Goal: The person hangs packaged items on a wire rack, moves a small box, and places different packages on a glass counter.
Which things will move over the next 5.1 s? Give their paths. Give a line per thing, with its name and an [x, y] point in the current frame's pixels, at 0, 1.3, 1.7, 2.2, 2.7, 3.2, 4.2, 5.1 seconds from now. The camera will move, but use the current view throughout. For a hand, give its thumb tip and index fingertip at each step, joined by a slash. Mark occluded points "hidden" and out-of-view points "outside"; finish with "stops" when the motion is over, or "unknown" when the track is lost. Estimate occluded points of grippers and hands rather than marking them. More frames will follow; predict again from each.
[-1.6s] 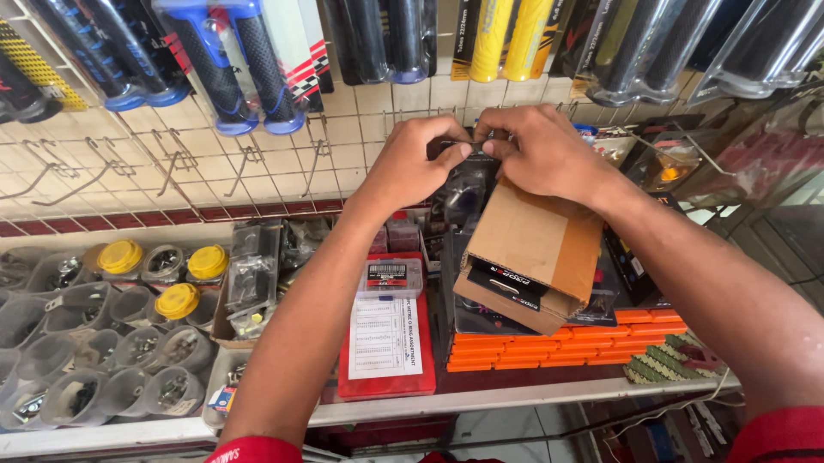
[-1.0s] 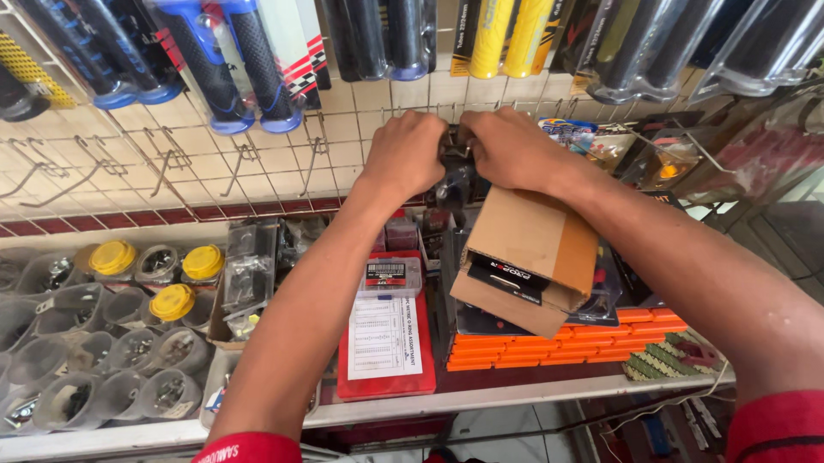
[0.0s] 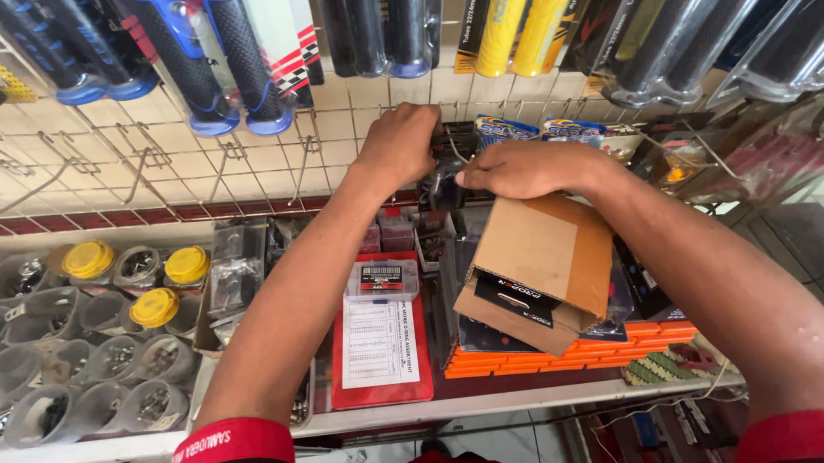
left hand: [423, 155]/[427, 131] [426, 154]/[422, 131] [446, 180]/[442, 154] [370, 266]/[359, 240] [256, 460]/[231, 441] outside outside unknown
right hand: [460, 179]/[477, 193] [560, 154]/[531, 144] [556, 179]/[543, 153] [450, 241]/[441, 205] [320, 438]/[299, 390] outside outside unknown

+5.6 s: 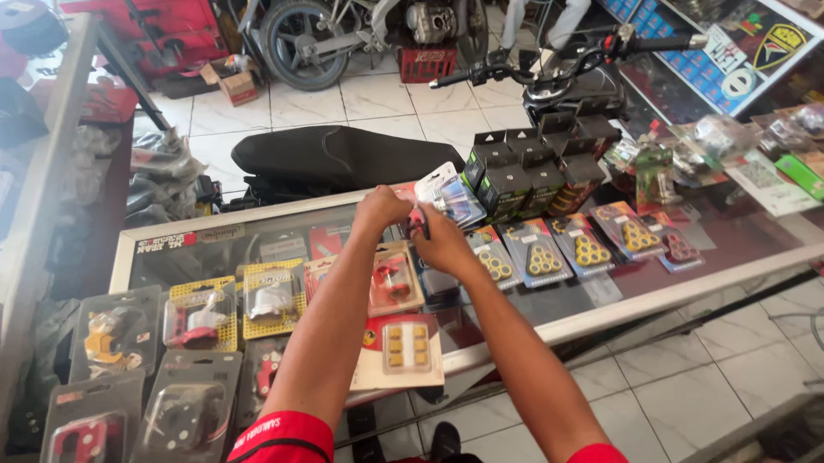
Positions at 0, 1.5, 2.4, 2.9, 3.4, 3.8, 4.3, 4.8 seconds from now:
red MBK blister package: [407, 206] [394, 222] [380, 183] [450, 179] [567, 256] [708, 336] outside outside
left hand: [408, 202]/[388, 199] [409, 217]/[370, 202] [396, 186]/[365, 160] [462, 198]/[426, 106] [577, 274]/[589, 186] [727, 363]/[756, 273] outside outside
right hand: [415, 231]/[419, 200] [418, 234]/[433, 203] [421, 235]/[423, 212] [447, 235]/[463, 206] [536, 318]/[572, 276] [651, 384]/[698, 353] outside outside

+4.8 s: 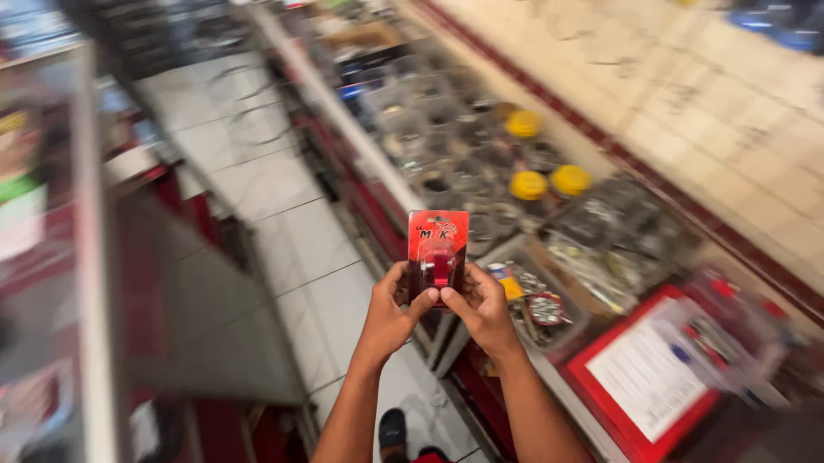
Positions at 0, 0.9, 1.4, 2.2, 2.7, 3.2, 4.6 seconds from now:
red MBK blister package: [438, 255] [675, 320] outside outside outside outside outside
left hand: [436, 291]/[431, 271] [705, 293]/[706, 292] outside outside outside outside [819, 285]/outside
right hand: [447, 290]/[444, 274] [628, 348]/[655, 330] outside outside outside outside [815, 300]/outside

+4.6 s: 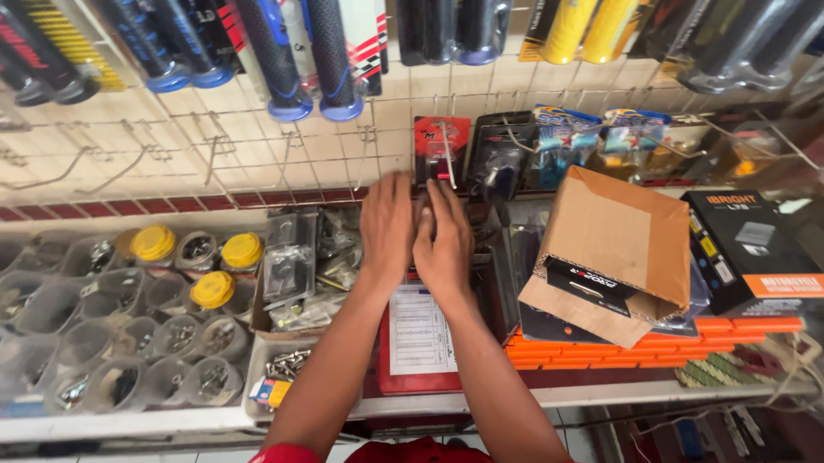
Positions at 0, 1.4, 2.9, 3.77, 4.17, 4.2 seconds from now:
left hand: [420, 201]/[410, 175] outside outside unknown
right hand: [427, 212]/[432, 181] outside outside unknown

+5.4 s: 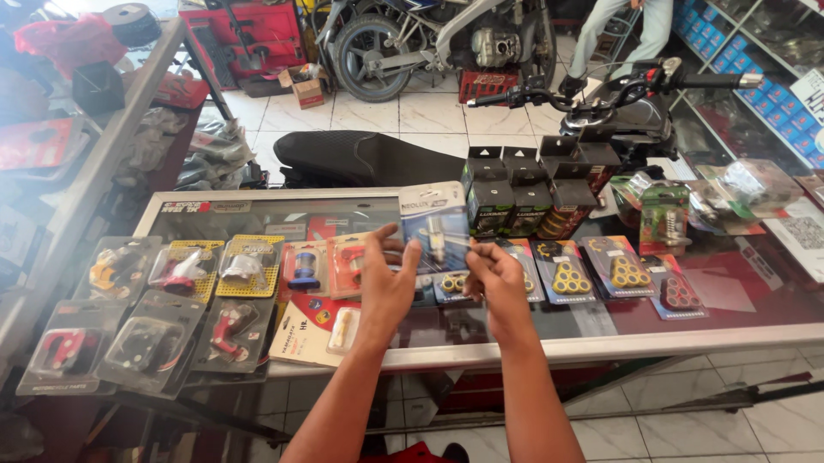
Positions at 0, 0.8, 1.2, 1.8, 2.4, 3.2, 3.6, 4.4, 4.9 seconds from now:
blue and white Neolux LED bulb package: [434, 228] [523, 300] [540, 335] [568, 425] outside outside outside hidden hidden
left hand: [416, 244]/[394, 226] [514, 316]/[515, 315] [527, 345]/[529, 348] [546, 427]/[543, 432] outside outside unknown
right hand: [470, 255]/[469, 253] [546, 320]/[541, 321] [557, 356]/[551, 357] [572, 460]/outside outside outside unknown

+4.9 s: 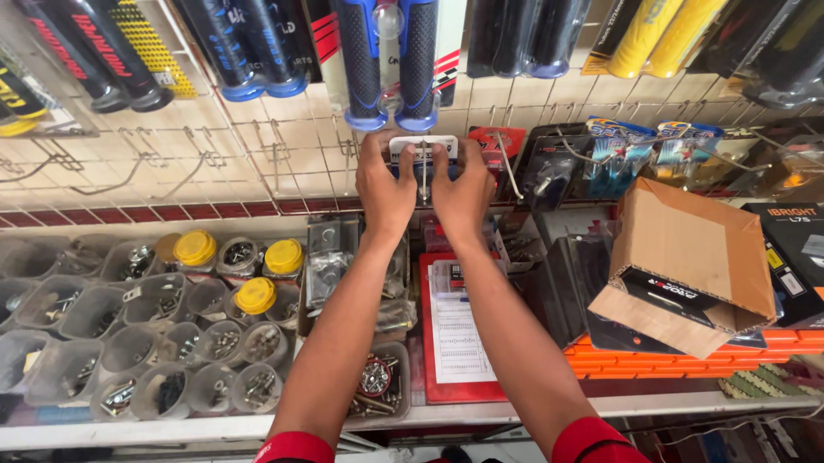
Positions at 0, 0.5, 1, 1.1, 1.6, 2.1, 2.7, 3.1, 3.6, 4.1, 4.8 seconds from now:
left hand: [410, 145]/[393, 131] [410, 140]/[381, 120] [410, 140]/[373, 116] [408, 146]/[374, 121] [404, 247]/[390, 217] [360, 341]/[334, 313] outside outside outside unknown
right hand: [439, 147]/[452, 141] [436, 142]/[458, 128] [433, 146]/[459, 119] [432, 152]/[462, 120] [412, 253]/[420, 218] [378, 337]/[371, 301] outside outside outside unknown

